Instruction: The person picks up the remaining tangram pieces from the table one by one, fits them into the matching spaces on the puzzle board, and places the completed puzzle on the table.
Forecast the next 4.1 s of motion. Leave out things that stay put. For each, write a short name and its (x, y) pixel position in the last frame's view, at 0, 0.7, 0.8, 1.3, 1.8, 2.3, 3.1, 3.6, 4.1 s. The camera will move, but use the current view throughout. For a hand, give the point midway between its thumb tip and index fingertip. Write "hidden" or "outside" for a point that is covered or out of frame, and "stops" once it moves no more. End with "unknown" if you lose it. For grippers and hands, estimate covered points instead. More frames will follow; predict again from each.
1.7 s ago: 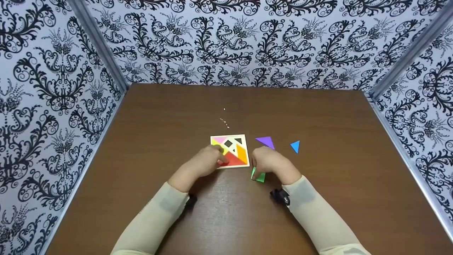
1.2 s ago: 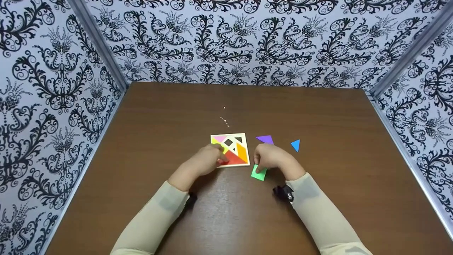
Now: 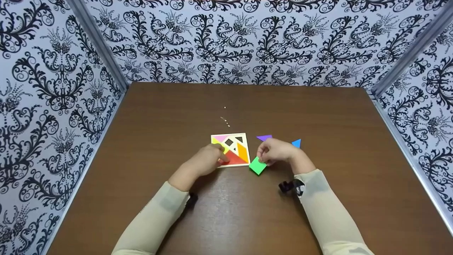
green square tangram piece: (258, 166) (248, 153) (247, 151) (240, 144) (236, 141) (230, 142) stops
right hand: (262, 163) (252, 152) (251, 150) (243, 142) (239, 138) (234, 138) stops

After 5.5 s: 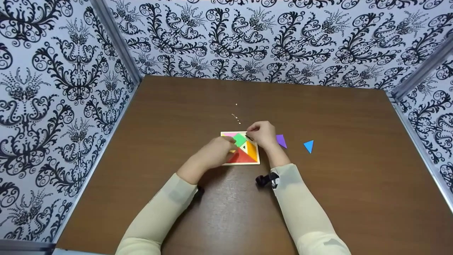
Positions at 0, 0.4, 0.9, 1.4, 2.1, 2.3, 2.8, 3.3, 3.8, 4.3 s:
right hand: (249, 134) (249, 135) (249, 135) (249, 135) (269, 127) (284, 127) (308, 133) (311, 140) (311, 145) (311, 145)

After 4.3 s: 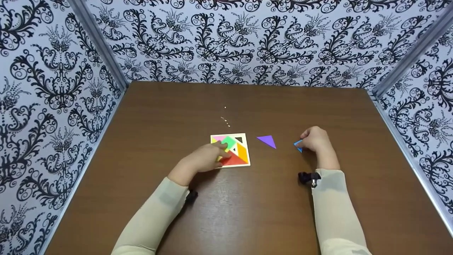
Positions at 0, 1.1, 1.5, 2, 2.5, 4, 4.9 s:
small blue triangle tangram piece: (299, 145) (294, 143) (286, 143) (268, 142) (249, 143) (235, 149) (235, 151)
right hand: (299, 144) (297, 142) (290, 140) (271, 138) (251, 139) (237, 146) (237, 147)

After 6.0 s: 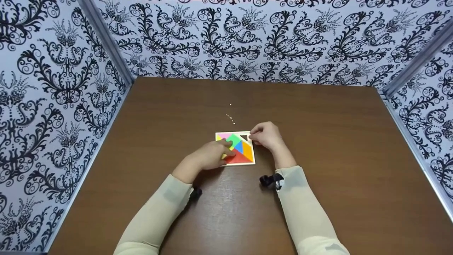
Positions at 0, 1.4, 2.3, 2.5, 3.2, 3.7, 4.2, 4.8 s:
purple triangle tangram piece: hidden (274, 139) (274, 138) (273, 138) (274, 136) (273, 135) (267, 132) (252, 132)
right hand: (251, 138) (275, 136) (276, 140) (276, 141) (278, 138) (277, 134) (272, 130) (257, 130)

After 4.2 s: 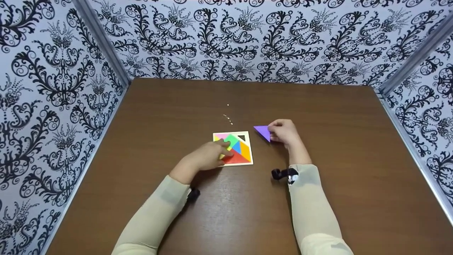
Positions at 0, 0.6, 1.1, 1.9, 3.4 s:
purple triangle tangram piece: (264, 132) (250, 132) (245, 134) (242, 136) (242, 136)
right hand: (269, 130) (255, 130) (250, 132) (247, 135) (247, 135)

